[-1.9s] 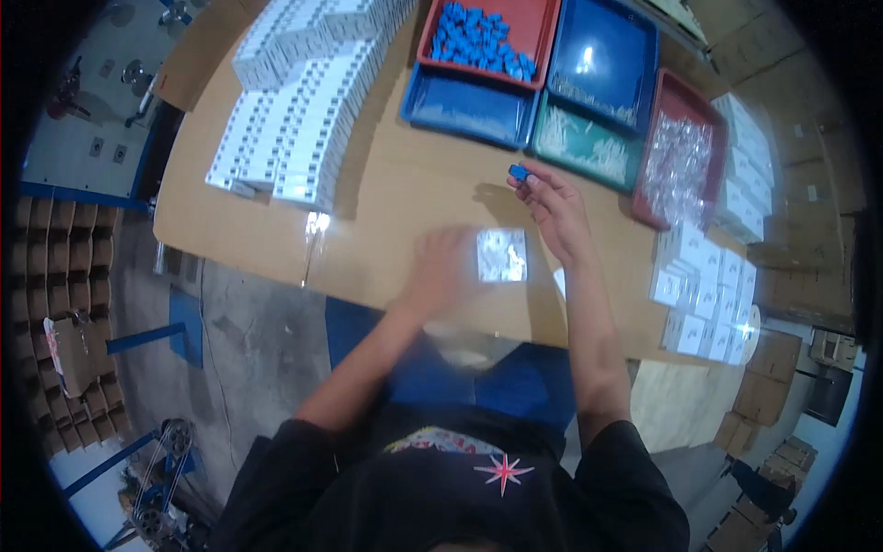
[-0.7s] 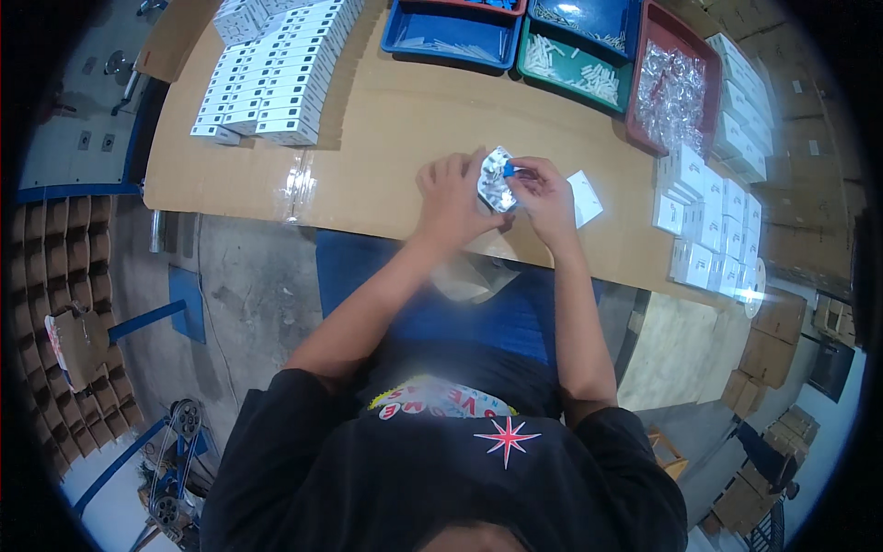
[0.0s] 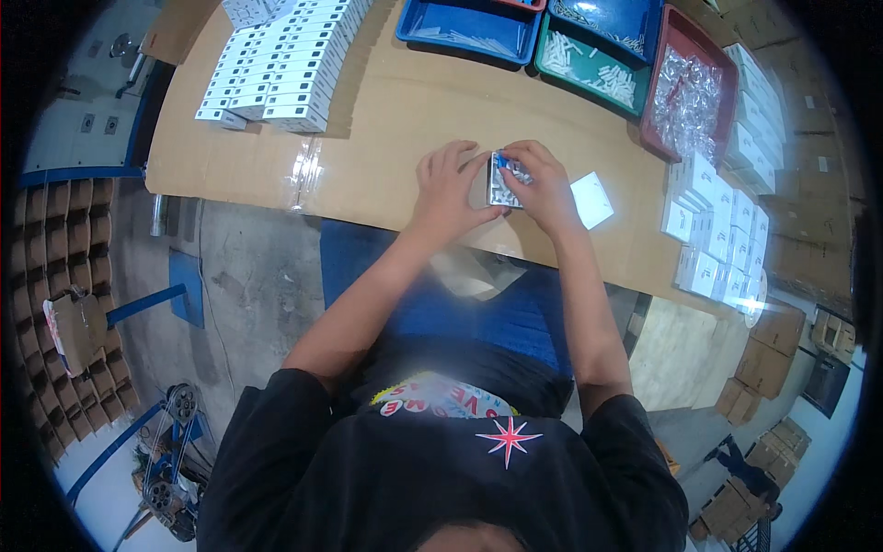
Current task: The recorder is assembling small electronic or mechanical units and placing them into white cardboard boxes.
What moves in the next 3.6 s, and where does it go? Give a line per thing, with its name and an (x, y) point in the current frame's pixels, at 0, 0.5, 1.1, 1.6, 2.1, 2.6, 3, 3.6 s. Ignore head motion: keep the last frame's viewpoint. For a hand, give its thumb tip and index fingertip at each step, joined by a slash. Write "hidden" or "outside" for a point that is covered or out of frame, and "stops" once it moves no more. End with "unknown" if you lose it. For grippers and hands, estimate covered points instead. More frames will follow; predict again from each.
small blue connector: (501, 161) (500, 163) (497, 162) (497, 159) (498, 158) (498, 160) (496, 160) (465, 152)
white square plastic box base: hidden hidden (507, 182) (504, 181) (502, 175) (515, 180) (514, 180) (488, 175)
right hand: (507, 171)/(507, 156) (504, 171)/(505, 156) (507, 171)/(503, 158) (502, 187)/(503, 163) (491, 191)/(501, 164) (592, 195)/(611, 177) (586, 206)/(604, 204) (615, 196)/(577, 172)

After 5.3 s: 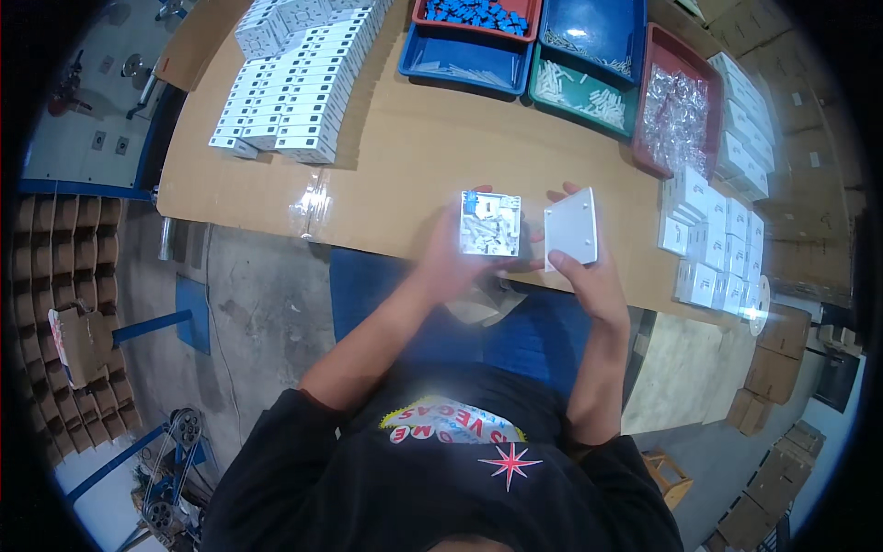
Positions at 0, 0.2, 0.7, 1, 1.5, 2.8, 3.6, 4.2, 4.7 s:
white square box lid with logo: (571, 229) (573, 235) (546, 227) (509, 226) (498, 226) (498, 233) (492, 225) (478, 214) (479, 218)
left hand: (465, 201)/(497, 192) (488, 215)/(497, 196) (499, 230)/(496, 199) (463, 196)/(500, 192) (466, 197)/(506, 194) (489, 214)/(499, 215) (478, 204)/(492, 210) (474, 200)/(493, 195) (479, 207)/(488, 200)
right hand: (553, 263)/(564, 193) (543, 240)/(562, 199) (533, 228)/(552, 190) (492, 237)/(538, 195) (479, 237)/(528, 191) (523, 223)/(510, 217) (503, 242)/(497, 232) (493, 246)/(489, 235) (492, 243)/(487, 245)

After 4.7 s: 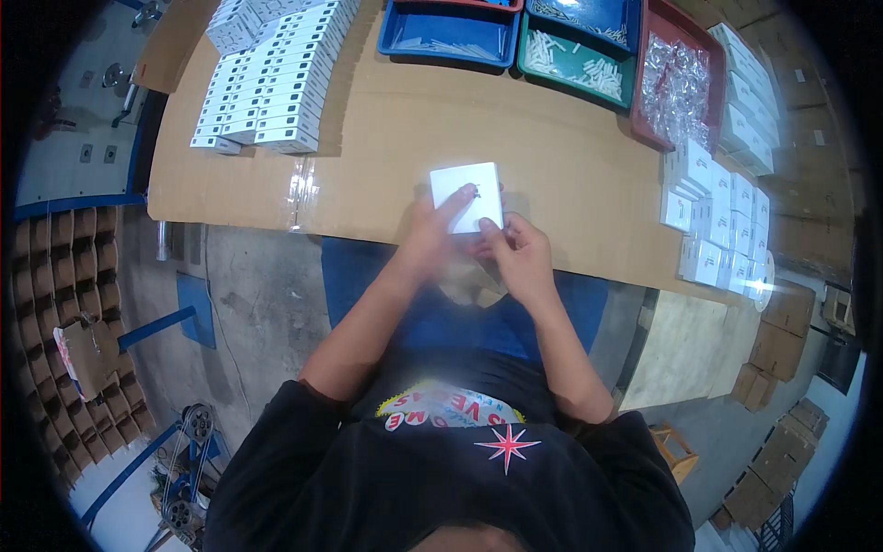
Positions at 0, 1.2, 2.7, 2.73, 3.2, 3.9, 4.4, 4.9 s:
white square plastic box base: (469, 199) (469, 198) (483, 225) (484, 225) (486, 229) (481, 217) (483, 217) (505, 201)
white square box lid with logo: (466, 199) (471, 198) (486, 225) (487, 225) (490, 231) (481, 217) (484, 217) (505, 201)
left hand: (467, 187)/(478, 177) (493, 207)/(491, 185) (464, 177)/(505, 194) (466, 177)/(505, 194) (469, 182)/(508, 198) (483, 207)/(495, 201) (485, 204)/(504, 195) (483, 212)/(495, 207)
right hand: (483, 224)/(478, 226) (507, 208)/(494, 207) (475, 256)/(464, 215) (475, 256)/(465, 215) (475, 262)/(481, 201) (496, 223)/(507, 194) (509, 225)/(491, 222) (521, 220)/(508, 212)

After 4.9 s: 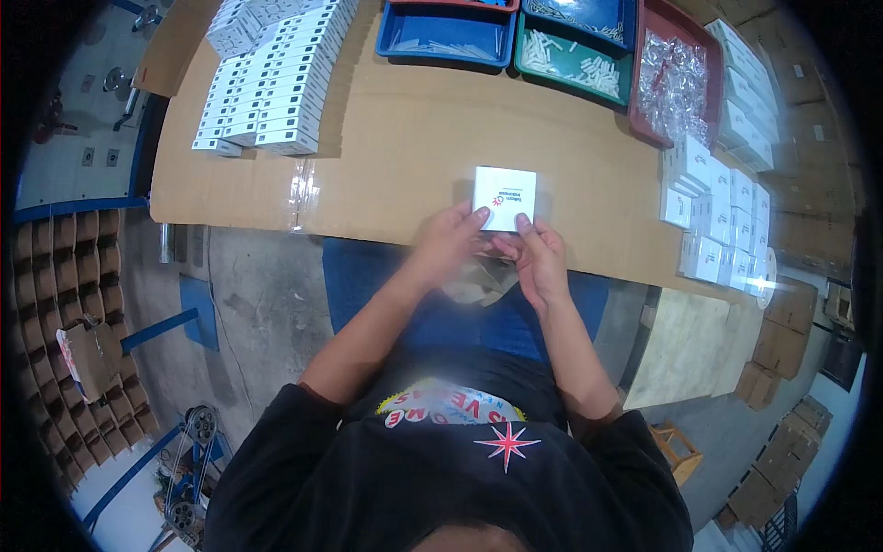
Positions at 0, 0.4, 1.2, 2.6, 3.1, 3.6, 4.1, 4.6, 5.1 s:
white square plastic box base: (504, 200) (509, 193) (486, 191) (323, 186) (237, 166) (233, 150) (245, 148) stops
white square box lid with logo: (504, 200) (510, 193) (485, 189) (331, 172) (243, 150) hidden hidden hidden hidden
left hand: (483, 211)/(494, 206) (482, 206)/(495, 202) (462, 190)/(479, 195) (367, 239)/(320, 211) (348, 247)/(352, 246) (358, 243)/(359, 242) stops
right hand: (520, 218)/(507, 211) (522, 215)/(510, 209) (485, 228)/(486, 210) (343, 206)/(345, 182) (257, 167)/(258, 136) (257, 152)/(252, 137) (267, 144)/(261, 132) (262, 143)/(261, 130) (259, 145)/(260, 131)

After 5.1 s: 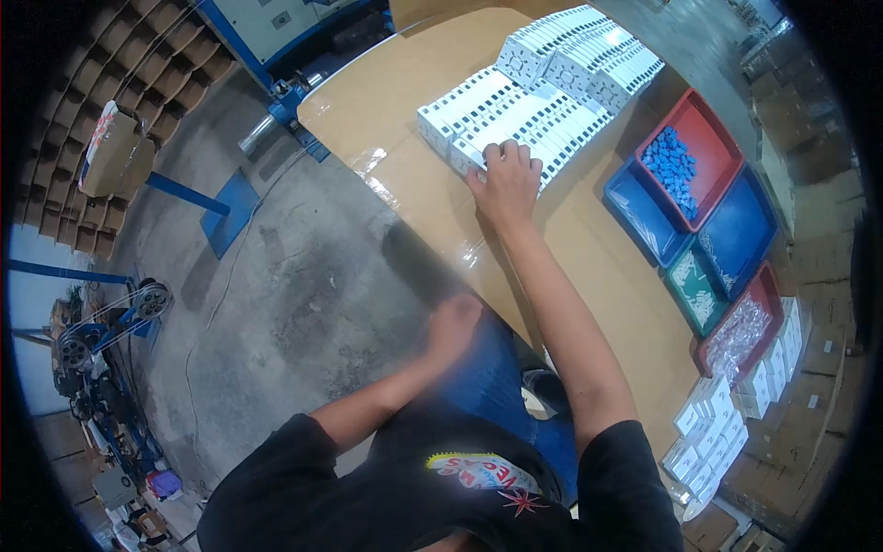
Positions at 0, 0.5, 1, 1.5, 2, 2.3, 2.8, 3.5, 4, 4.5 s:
white square plastic box base: (466, 161) (507, 201) (507, 201) hidden hidden hidden hidden hidden hidden hidden
white square plastic box base: hidden hidden hidden (690, 463) (690, 463) (689, 461) (693, 464) (631, 371) (620, 375) (607, 392)
white square box lid with logo: hidden hidden hidden (691, 462) (691, 462) (689, 460) (692, 462) (629, 369) (620, 373) (607, 387)
left hand: (472, 306)/(472, 307) (478, 310)/(478, 311) (520, 388)/(514, 379) (521, 384)/(513, 380) (522, 382)/(510, 378) (523, 380)/(510, 378) (546, 396)/(533, 401) (616, 351)/(621, 336) (608, 339)/(610, 356) (607, 354)/(614, 371)
right hand: (477, 170)/(489, 162) (593, 309)/(597, 309) (659, 427)/(661, 426) (659, 444)/(662, 444) (664, 460)/(675, 466) (663, 459)/(674, 463) (664, 461)/(676, 463) (600, 388)/(620, 379) (600, 384)/(618, 365) (591, 397)/(606, 378)

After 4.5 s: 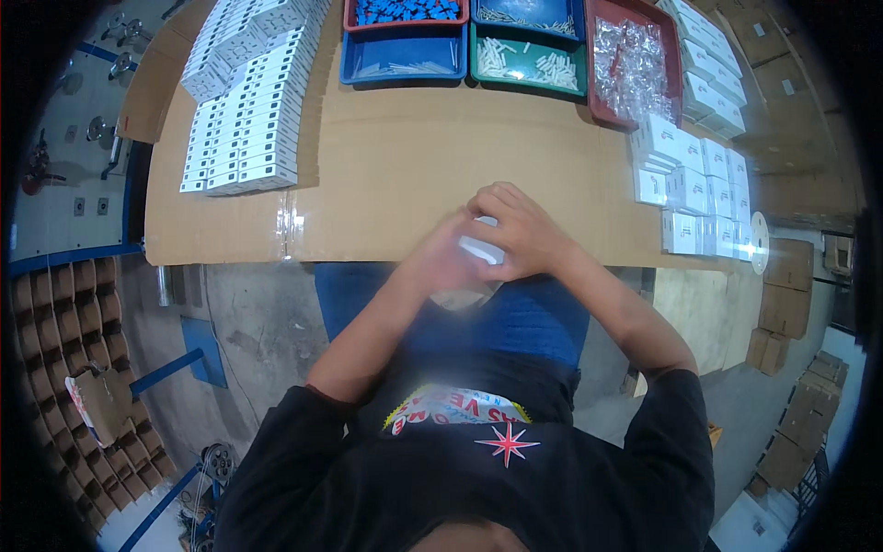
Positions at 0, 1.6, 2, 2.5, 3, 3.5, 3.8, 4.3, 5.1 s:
white square plastic box base: (480, 247) (477, 254) (486, 218) (460, 200) stops
white square box lid with logo: (483, 240) (480, 250) (528, 211) (537, 202) (539, 199) (554, 199) stops
small clear plastic bag: hidden hidden hidden hidden hidden hidden hidden (610, 62) (585, 131)
left hand: (474, 203)/(504, 211) (478, 205)/(504, 220) (466, 190)/(496, 195) (446, 193)/(433, 172) (468, 230)/(434, 168) (448, 228)/(424, 169) (449, 223)/(425, 173) (443, 222)/(423, 176) (414, 187)/(410, 174)
right hand: (481, 260)/(471, 233) (473, 258)/(479, 230) (497, 220)/(527, 202) (519, 215)/(546, 213) (525, 222)/(538, 215) (601, 121)/(605, 117) (609, 68)/(613, 70) (600, 62)/(605, 67) (601, 135)/(598, 125)

